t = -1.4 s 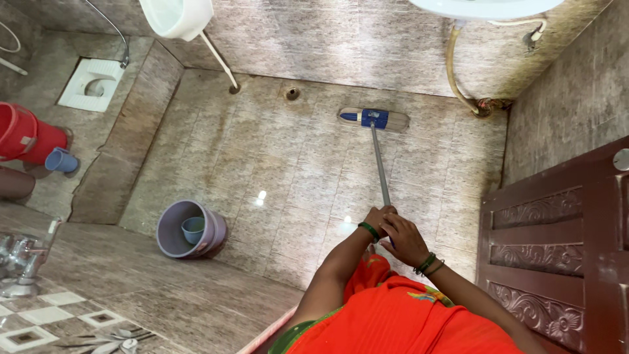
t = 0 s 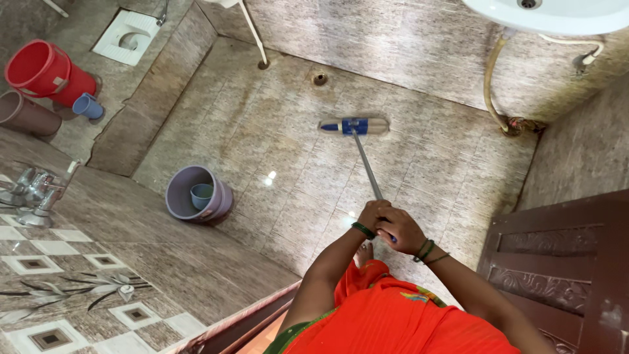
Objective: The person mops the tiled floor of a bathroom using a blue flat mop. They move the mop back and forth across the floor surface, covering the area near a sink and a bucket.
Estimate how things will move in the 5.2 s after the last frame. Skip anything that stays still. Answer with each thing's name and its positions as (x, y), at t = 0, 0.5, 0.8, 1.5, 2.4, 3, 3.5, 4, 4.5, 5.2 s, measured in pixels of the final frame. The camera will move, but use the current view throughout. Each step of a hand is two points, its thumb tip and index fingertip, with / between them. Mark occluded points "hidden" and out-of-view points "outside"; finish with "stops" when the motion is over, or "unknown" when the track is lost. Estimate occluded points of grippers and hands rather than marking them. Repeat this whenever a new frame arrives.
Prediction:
blue flat mop with grey handle: (357, 139) (352, 162) (366, 223) (349, 176) (347, 196) (336, 206) (311, 132) (318, 174) (328, 230) (289, 147)
left hand: (395, 220)/(395, 213) (398, 248)/(400, 240) (433, 295)/(429, 286) (385, 245)/(386, 234) (404, 275)/(404, 266) (407, 286)/(404, 274) (359, 218)/(362, 208) (381, 260)/(381, 249) (411, 290)/(408, 280) (355, 221)/(353, 207)
right hand: (380, 234)/(379, 228) (389, 266)/(389, 258) (425, 308)/(420, 305) (364, 254)/(359, 249) (384, 299)/(380, 279) (389, 295)/(379, 285) (345, 234)/(340, 210) (363, 277)/(361, 256) (392, 305)/(383, 293) (342, 233)/(334, 214)

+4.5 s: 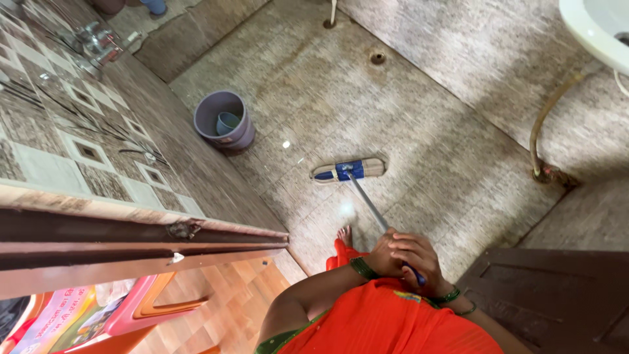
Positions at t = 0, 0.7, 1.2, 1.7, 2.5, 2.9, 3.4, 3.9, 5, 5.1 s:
blue flat mop with grey handle: (355, 182) (341, 93) (342, 149) (344, 177) (316, 101) (327, 157) (332, 165) (316, 92) (353, 177) (352, 160)
left hand: (409, 269)/(409, 258) (375, 190)/(379, 176) (393, 241)/(398, 229) (406, 256)/(409, 243) (364, 191)/(366, 184) (389, 235)/(395, 219) (394, 244)/(396, 232) (358, 173)/(361, 163) (400, 251)/(408, 239) (396, 234)/(402, 222)
right hand: (401, 265)/(394, 254) (361, 194)/(361, 173) (384, 244)/(384, 226) (396, 255)/(387, 245) (355, 200)/(354, 179) (377, 237)/(373, 218) (382, 242)/(379, 232) (349, 185)/(346, 165) (389, 251)/(380, 242) (382, 233)/(375, 225)

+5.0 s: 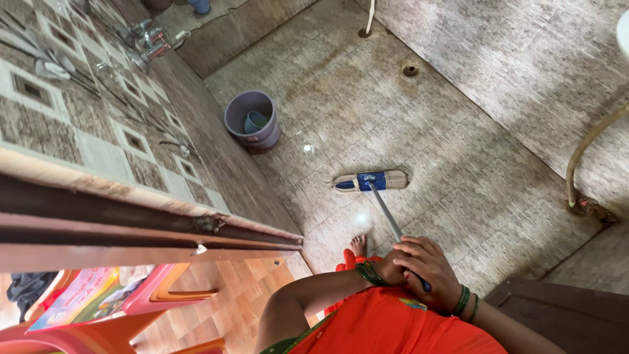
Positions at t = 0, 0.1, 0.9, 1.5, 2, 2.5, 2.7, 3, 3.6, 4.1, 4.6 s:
blue flat mop with grey handle: (375, 193) (375, 176) (374, 112) (386, 217) (410, 173) (429, 119) (427, 133) (424, 196) (446, 200) (465, 122) (428, 191)
left hand: (415, 273)/(424, 262) (412, 256)/(420, 244) (401, 212)/(407, 199) (423, 306)/(426, 295) (414, 257)/(421, 246) (418, 226)/(427, 220) (419, 243)/(428, 235) (426, 315)/(442, 299) (451, 297)/(461, 286) (441, 225)/(455, 214) (424, 293)/(428, 282)
right hand: (407, 272)/(399, 261) (401, 253)/(394, 244) (383, 214)/(385, 194) (411, 311)/(407, 296) (403, 252)/(400, 239) (406, 221)/(409, 205) (407, 239)/(409, 220) (418, 310)/(420, 289) (451, 287)/(447, 271) (425, 221)/(434, 204) (419, 297)/(427, 279)

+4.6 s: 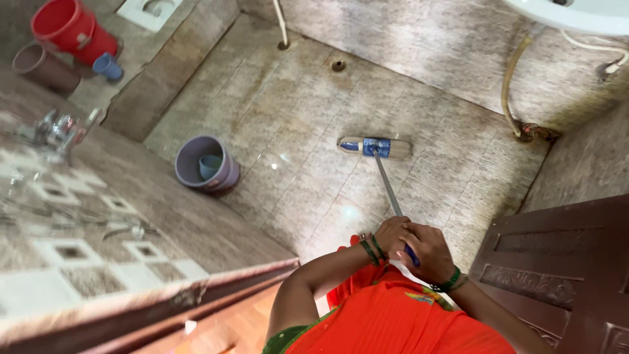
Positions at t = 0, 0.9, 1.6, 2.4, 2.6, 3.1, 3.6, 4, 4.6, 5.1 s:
blue flat mop with grey handle: (378, 159) (346, 126) (340, 130) (348, 169) (340, 141) (330, 127) (345, 196) (334, 167) (309, 115) (331, 163)
left hand: (411, 250)/(412, 239) (395, 198)/(395, 191) (390, 212)/(390, 204) (405, 231)/(409, 221) (391, 205)/(393, 200) (384, 209)/(383, 201) (413, 268)/(417, 254) (399, 236)/(400, 225) (368, 183)/(366, 178) (401, 224)/(402, 210)
right hand: (401, 253)/(402, 235) (384, 191)/(379, 179) (376, 220)/(375, 199) (389, 236)/(383, 229) (379, 220)/(372, 208) (371, 224)/(369, 213) (400, 277)/(391, 263) (383, 234)/(375, 228) (358, 196)/(355, 177) (389, 227)/(385, 213)

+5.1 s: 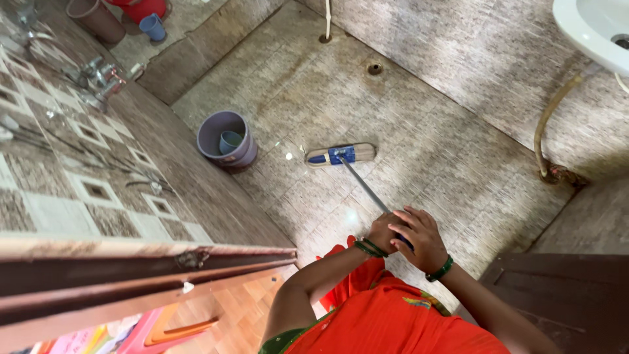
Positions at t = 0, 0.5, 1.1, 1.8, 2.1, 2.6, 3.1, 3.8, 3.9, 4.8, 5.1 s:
blue flat mop with grey handle: (348, 165) (370, 201) (362, 100) (360, 166) (386, 215) (418, 153) (428, 126) (428, 240) (432, 239) (471, 151) (455, 184)
left hand: (406, 241)/(410, 227) (406, 281)/(407, 269) (389, 181)/(394, 175) (413, 259)/(411, 244) (413, 304)/(422, 279) (420, 233)/(425, 231) (426, 215)/(428, 217) (435, 334)/(433, 320) (440, 329)/(441, 320) (447, 249)/(448, 247) (441, 287)/(444, 281)
right hand: (395, 242)/(393, 227) (392, 284)/(386, 281) (372, 186)/(373, 179) (398, 254)/(395, 252) (394, 313)/(389, 307) (393, 240)/(392, 241) (396, 224)/(400, 226) (418, 344)/(417, 329) (424, 341)/(421, 330) (416, 250)/(416, 250) (419, 289)/(420, 288)

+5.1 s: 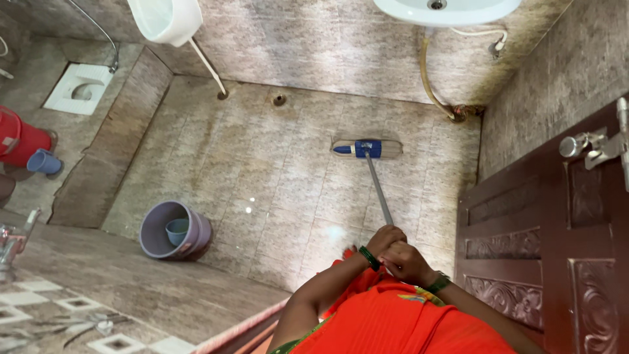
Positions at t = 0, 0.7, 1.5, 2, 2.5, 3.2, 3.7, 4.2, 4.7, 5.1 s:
blue flat mop with grey handle: (370, 161) (380, 182) (379, 124) (397, 202) (400, 172) (400, 128) (402, 193) (395, 133) (390, 103) (388, 162)
left hand: (405, 249)/(405, 243) (419, 264)/(416, 253) (400, 219)/(399, 215) (437, 274)/(437, 264) (429, 247)/(429, 240) (411, 224)/(412, 214) (437, 277)/(440, 266) (419, 212)/(422, 205) (404, 197)/(405, 191) (422, 245)/(422, 239)
right hand: (383, 261)/(384, 260) (400, 261)/(396, 262) (378, 229)/(378, 228) (420, 275)/(415, 270) (404, 242)/(404, 240) (392, 232)/(396, 212) (430, 284)/(423, 267) (405, 212)/(402, 197) (389, 206)/(391, 182) (407, 256)/(408, 228)

